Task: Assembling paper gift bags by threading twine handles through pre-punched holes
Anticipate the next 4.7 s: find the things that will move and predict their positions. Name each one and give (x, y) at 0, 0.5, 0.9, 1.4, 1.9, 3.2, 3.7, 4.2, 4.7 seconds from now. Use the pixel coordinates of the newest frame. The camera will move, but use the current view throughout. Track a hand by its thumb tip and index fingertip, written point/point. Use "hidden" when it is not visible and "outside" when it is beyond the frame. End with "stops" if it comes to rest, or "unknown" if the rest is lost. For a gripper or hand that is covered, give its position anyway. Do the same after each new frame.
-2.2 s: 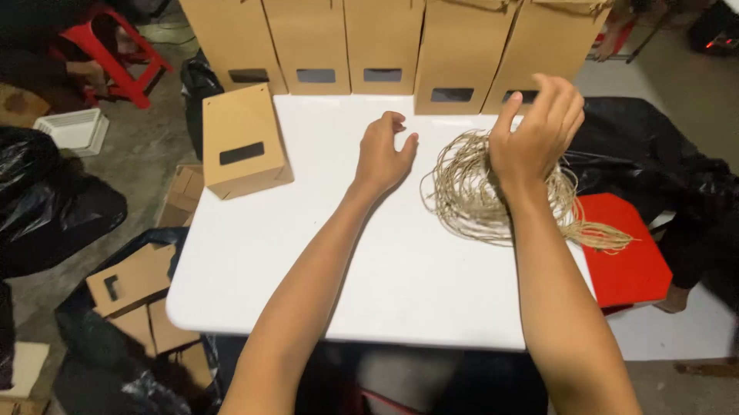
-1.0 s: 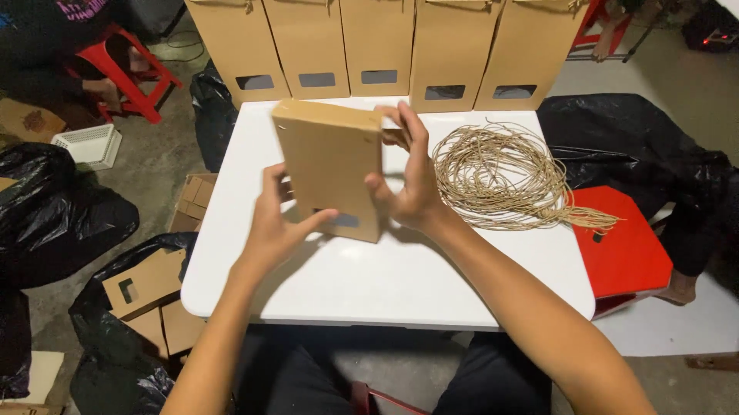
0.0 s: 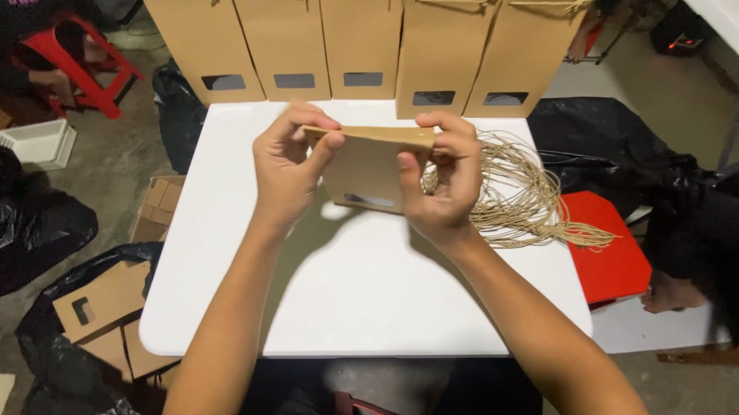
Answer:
brown paper gift bag with window: (368, 167) (364, 142) (328, 145) (311, 144) (312, 142) (310, 142) (305, 143) (286, 148) (296, 144)
single strand of twine: hidden hidden hidden hidden hidden (481, 102) (531, 102) (617, 103) (380, 245)
left hand: (349, 133)/(339, 125) (331, 131)/(328, 132) (286, 139)/(286, 143) (271, 130)/(272, 134) (272, 129)/(274, 131) (269, 135)/(265, 122) (264, 135)/(265, 130) (235, 129)/(248, 132) (258, 136)/(228, 115)
right hand: (405, 154)/(430, 146) (444, 129)/(443, 109) (470, 130)/(461, 118) (423, 162)/(420, 160) (504, 114)/(515, 117) (491, 23)/(499, 49) unknown

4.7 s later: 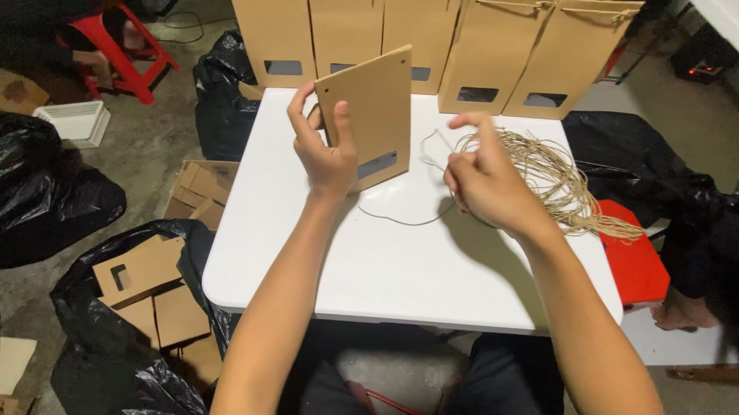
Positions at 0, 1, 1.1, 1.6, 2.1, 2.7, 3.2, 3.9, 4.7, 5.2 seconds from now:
brown paper gift bag with window: (372, 118) (371, 100) (369, 97) (378, 97) (377, 101) (384, 98) (383, 97) (401, 122) (408, 127) (389, 128)
single strand of twine: (436, 217) (449, 214) (441, 207) (407, 186) (409, 189) (410, 186) (407, 189) (412, 193) (417, 150) (393, 180)
left hand: (342, 106)/(315, 87) (353, 103)/(329, 98) (350, 103)/(330, 97) (354, 106)/(343, 88) (350, 106)/(341, 92) (355, 109)/(347, 97) (356, 110)/(349, 96) (381, 132)/(374, 129) (361, 115)/(371, 141) (320, 114)/(331, 105)
right hand: (458, 163)/(450, 133) (396, 108)/(394, 146) (403, 105)/(390, 122) (422, 121)/(406, 131) (404, 137)/(390, 147) (425, 120)/(409, 125) (406, 135)/(396, 129) (413, 130)/(405, 134) (407, 140)/(429, 101) (402, 136)/(404, 99)

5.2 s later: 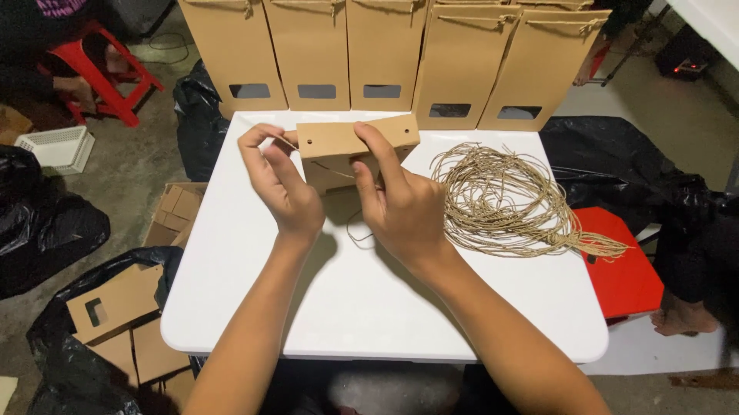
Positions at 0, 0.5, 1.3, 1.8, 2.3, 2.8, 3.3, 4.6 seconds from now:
brown paper gift bag with window: (344, 159) (338, 144) (351, 131) (334, 134) (337, 139) (305, 128) (311, 127) (287, 121)
single strand of twine: (352, 213) (338, 141) (385, 125) (383, 121) (386, 124) (452, 59) (387, 184) (328, 85)
left hand: (265, 150)/(282, 137) (330, 139)/(320, 137) (338, 118)/(331, 105) (323, 112)/(316, 110) (330, 112)/(321, 95) (270, 87)/(276, 106) (274, 89)/(274, 117) (247, 84)/(240, 74)
right hand: (359, 165)/(357, 128) (353, 121)/(348, 96) (380, 102)/(372, 90) (361, 99)/(372, 29) (368, 103)/(371, 113) (547, 32)/(528, 38) (409, 116)/(404, 120) (380, 100)/(386, 115)

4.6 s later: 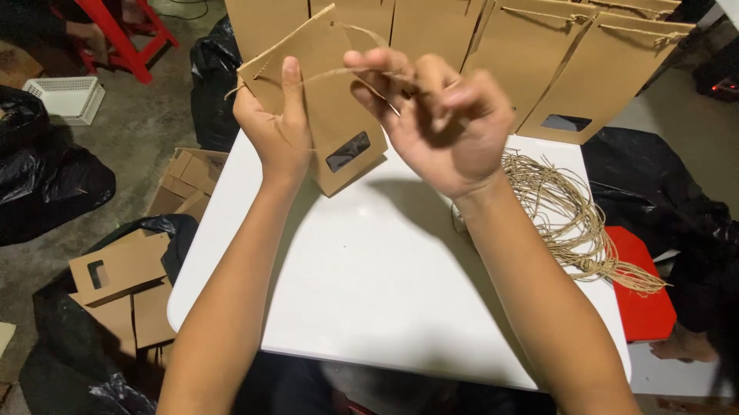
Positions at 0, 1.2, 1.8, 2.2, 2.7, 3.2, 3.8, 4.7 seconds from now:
brown paper gift bag with window: (326, 106) (352, 115) (352, 115) (354, 117) (368, 128) (374, 137) (372, 129) (378, 170)
single strand of twine: (387, 75) (375, 201) (371, 201) (370, 200) (379, 206) (364, 221) (403, 206) (421, 140)
left hand: (289, 61)/(280, 47) (326, 79)/(316, 94) (329, 79)/(317, 93) (334, 83)/(319, 99) (354, 96)/(340, 105) (347, 146)/(345, 104) (283, 71)/(327, 48) (326, 89)/(319, 122)
right hand: (445, 101)/(447, 118) (410, 67)/(410, 87) (408, 71)/(409, 88) (400, 81)/(404, 92) (413, 74)/(423, 64) (416, 91)/(427, 115) (449, 78)/(446, 106) (494, 49)/(482, 58)

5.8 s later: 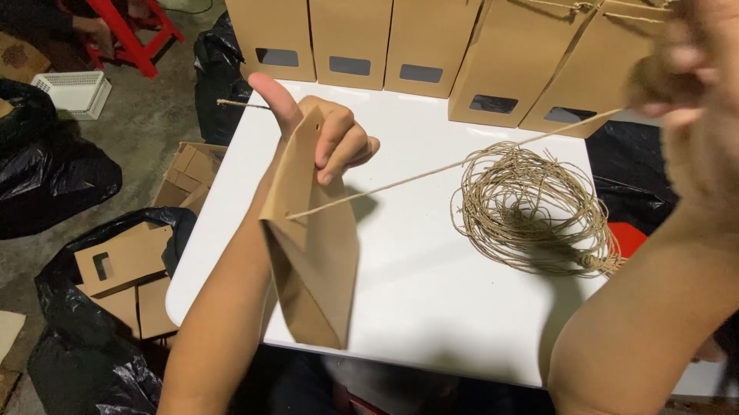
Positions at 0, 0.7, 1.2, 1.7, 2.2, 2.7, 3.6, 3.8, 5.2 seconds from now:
brown paper gift bag with window: (312, 236) (365, 202) (377, 204) (385, 193) (382, 196) (395, 198) (403, 188) (411, 187) (421, 213)
single strand of twine: (445, 168) (380, 211) (369, 254) (405, 247) (446, 260) (467, 271) (482, 270) (491, 263) (438, 164)
left hand: (250, 74)/(321, 163) (288, 100)/(336, 131) (341, 78)/(353, 126) (362, 92)/(399, 94) (372, 102)/(414, 99) (377, 107)/(413, 97) (394, 118)/(414, 90) (401, 124)/(416, 95) (406, 123)/(408, 93)
right hand: outside/(700, 43) (353, 154)/(370, 185) (353, 113)/(354, 149) (395, 101)/(405, 140) (388, 119)/(416, 165) (410, 120)/(433, 159) (404, 108)/(429, 146) (411, 108)/(424, 127) (428, 118)/(422, 141)

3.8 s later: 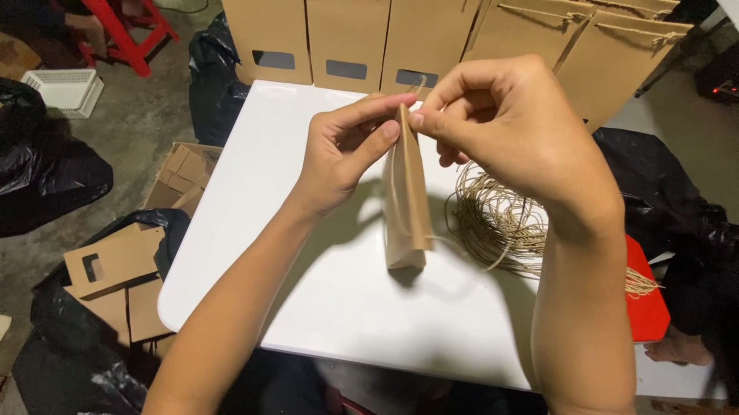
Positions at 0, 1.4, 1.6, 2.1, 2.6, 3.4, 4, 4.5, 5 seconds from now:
brown paper gift bag with window: (406, 190) (416, 216) (422, 216) (419, 207) (436, 207) (428, 230) (427, 231) (439, 235) (452, 230)
single strand of twine: (485, 266) (433, 168) (431, 157) (403, 93) (388, 114) (387, 150) (366, 103) stops
left hand: (397, 128)/(413, 100) (402, 127)/(405, 98) (391, 132)/(408, 122) (346, 135)/(366, 125) (308, 72)/(296, 67) (343, 78)/(333, 35) (346, 77)/(370, 68) (361, 88)/(377, 105) (355, 84)/(368, 87)
right hand: (408, 112)/(420, 132) (424, 123)/(418, 145) (426, 121)/(416, 142) (445, 113)/(432, 119) (473, 99)/(459, 105) (379, 89)/(370, 115) (368, 111)/(364, 144) (367, 115)/(365, 150) (371, 110)/(373, 147)

